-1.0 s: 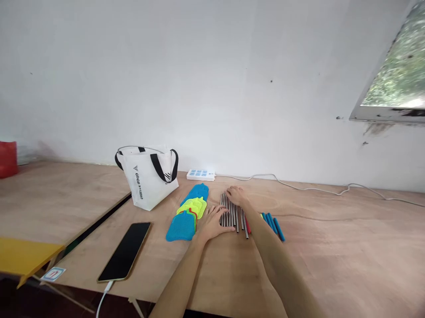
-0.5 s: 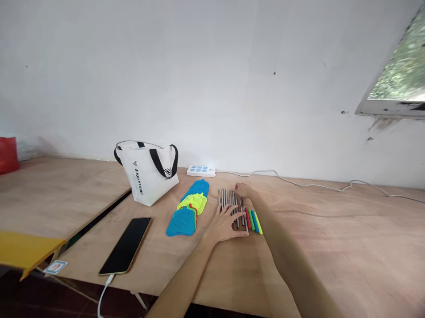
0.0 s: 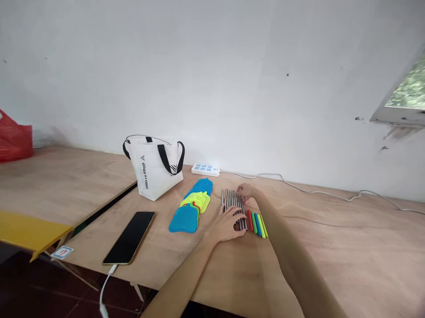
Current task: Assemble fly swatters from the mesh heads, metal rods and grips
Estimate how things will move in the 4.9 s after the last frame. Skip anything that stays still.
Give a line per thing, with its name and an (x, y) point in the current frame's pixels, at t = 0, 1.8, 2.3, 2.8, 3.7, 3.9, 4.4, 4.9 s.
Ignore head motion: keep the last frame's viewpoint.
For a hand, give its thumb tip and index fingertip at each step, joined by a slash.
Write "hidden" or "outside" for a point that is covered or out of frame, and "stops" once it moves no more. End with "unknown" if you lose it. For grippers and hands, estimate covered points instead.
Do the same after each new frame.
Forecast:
left hand: (247, 232)/(247, 220) (248, 227)/(246, 217) (247, 226)/(245, 216) (246, 227)/(243, 212) (223, 249)/(226, 241) stops

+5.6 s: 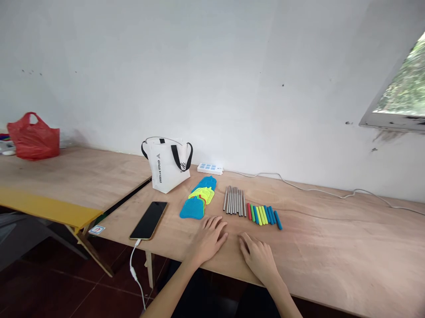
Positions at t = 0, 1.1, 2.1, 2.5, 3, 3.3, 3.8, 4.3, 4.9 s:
green grip: (252, 213) (252, 213) (252, 213) (252, 213) (252, 213) (252, 213) (252, 213) (252, 213) (256, 232)
blue grip: (258, 215) (258, 215) (258, 215) (258, 215) (258, 215) (258, 215) (258, 215) (255, 214) (260, 231)
left hand: (227, 234)/(228, 224) (227, 234)/(228, 225) (226, 234)/(228, 225) (226, 234)/(228, 225) (208, 218)/(208, 211) (201, 216)/(196, 211) (200, 215)/(191, 204) (199, 217)/(194, 203) (200, 221)/(197, 204)
right hand: (243, 240)/(239, 241) (243, 240)/(239, 241) (243, 240)/(239, 241) (242, 240)/(239, 241) (243, 240)/(239, 242) (243, 240)/(239, 242) (243, 240)/(239, 241) (253, 231)/(252, 220) (256, 247)/(256, 244)

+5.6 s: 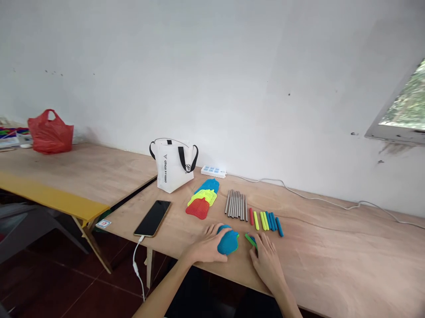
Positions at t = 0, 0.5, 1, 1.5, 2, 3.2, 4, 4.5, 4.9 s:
blue mesh swatter head: (226, 241) (220, 236) (196, 228) (198, 230) stops
green mesh swatter head: (236, 240) (228, 241) (204, 230) (208, 226) (210, 225) (210, 225) (210, 225) (206, 221) (202, 218)
red mesh swatter head: (197, 208) (197, 208) (197, 208) (197, 208) (201, 203) (206, 196) (201, 198) stops
green grip: (251, 241) (253, 240) (284, 249) (293, 256) stops
blue grip: (253, 238) (255, 238) (285, 246) (294, 251) stops
metal rod: hidden hidden hidden hidden (242, 209) (238, 242) (237, 237) stops
metal rod: hidden hidden hidden hidden (245, 208) (238, 239) (236, 235) stops
left hand: (223, 262)/(232, 232) (219, 254)/(226, 229) (193, 239)/(203, 219) (204, 238)/(205, 216) (206, 209)/(198, 198) (212, 200)/(202, 192) (210, 229)/(207, 212) (198, 245)/(211, 223) (201, 244)/(210, 225)
right hand: (256, 248)/(248, 237) (257, 245)/(249, 237) (288, 253)/(279, 242) (247, 213)/(244, 212) (247, 217)/(245, 218) (262, 252)/(249, 243) (256, 244)/(248, 239) (253, 244)/(248, 238) (253, 243)/(249, 239)

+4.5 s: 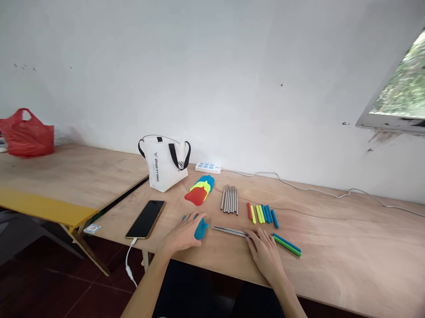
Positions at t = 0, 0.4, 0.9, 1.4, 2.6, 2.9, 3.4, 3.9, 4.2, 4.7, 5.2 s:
blue mesh swatter head: (197, 230) (196, 230) (184, 222) (183, 222) (197, 224) (196, 222) (195, 222) stops
green mesh swatter head: (202, 218) (198, 215) (203, 220) (197, 214) (202, 212) (202, 212) (202, 212) (200, 210) stops
green grip: (287, 247) (287, 247) (287, 247) (287, 247) (287, 247) (287, 247) (272, 238) (272, 238) (269, 237) (269, 237) (273, 239)
blue grip: (288, 243) (288, 243) (288, 243) (288, 243) (288, 243) (288, 243) (273, 234) stops
metal rod: (232, 232) (232, 230) (232, 229) (233, 229) (232, 229) (236, 235) (236, 235) (243, 248) (240, 241) (236, 234) (236, 234)
metal rod: (233, 230) (233, 227) (232, 226) (233, 226) (233, 226) (236, 228) (236, 228) (241, 237) (239, 236) (237, 230) (237, 230)
left hand: (194, 243)/(207, 220) (197, 242)/(206, 222) (212, 227)/(213, 216) (202, 222)/(208, 219) (200, 216)/(202, 212) (198, 214)/(202, 212) (197, 211)/(201, 208) (229, 241)/(233, 238) (226, 235)/(230, 235) (220, 231)/(233, 230) (224, 232)/(231, 231)
right hand: (249, 237)/(245, 232) (249, 236)/(246, 232) (249, 236)/(244, 230) (252, 238)/(245, 231) (253, 238)/(244, 229) (263, 234)/(259, 230) (272, 237)/(270, 233) (269, 235)/(268, 232) (267, 234)/(266, 231) (267, 235)/(264, 229) (271, 236)/(267, 230)

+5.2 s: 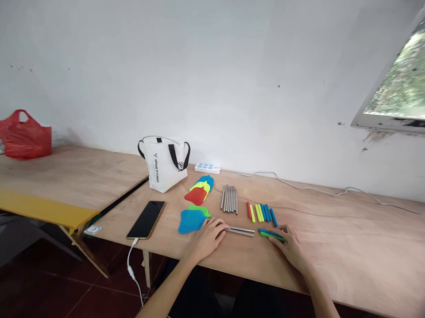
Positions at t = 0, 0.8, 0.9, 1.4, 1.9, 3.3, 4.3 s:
metal rod: (236, 232) (222, 230) stops
metal rod: (236, 229) (223, 226) stops
bunch of colored grips: (262, 213) (258, 209) (255, 209) (252, 207) (251, 207) (245, 203) (240, 201)
left hand: (224, 231)/(231, 230) (269, 239)/(261, 223) (265, 233)/(259, 220) (251, 224)/(253, 219) (251, 221)/(250, 217) stops
right hand: (270, 234)/(266, 229) (259, 212)/(263, 206) (256, 211)/(259, 205) (258, 208)/(256, 206) (257, 211)/(254, 206) (252, 211)/(246, 205) (250, 210)/(242, 204)

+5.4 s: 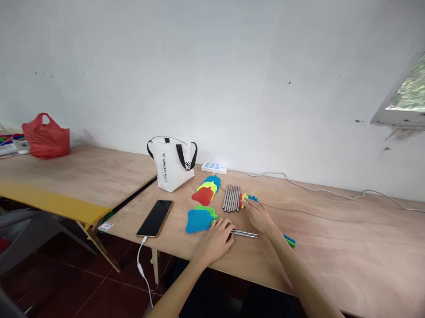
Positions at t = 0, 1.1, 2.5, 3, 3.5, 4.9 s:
green grip: (290, 244) (278, 237) (248, 242) (256, 242) stops
blue grip: (290, 238) (279, 233) (287, 233) (287, 233) (283, 229) (262, 236)
metal rod: (240, 234) (241, 233) (234, 236) (238, 237) (239, 237) (237, 242)
right hand: (245, 213)/(241, 205) (276, 234)/(276, 233) (251, 241)/(247, 242) (267, 233)/(262, 230) (284, 233)/(285, 230) (266, 237)/(260, 237)

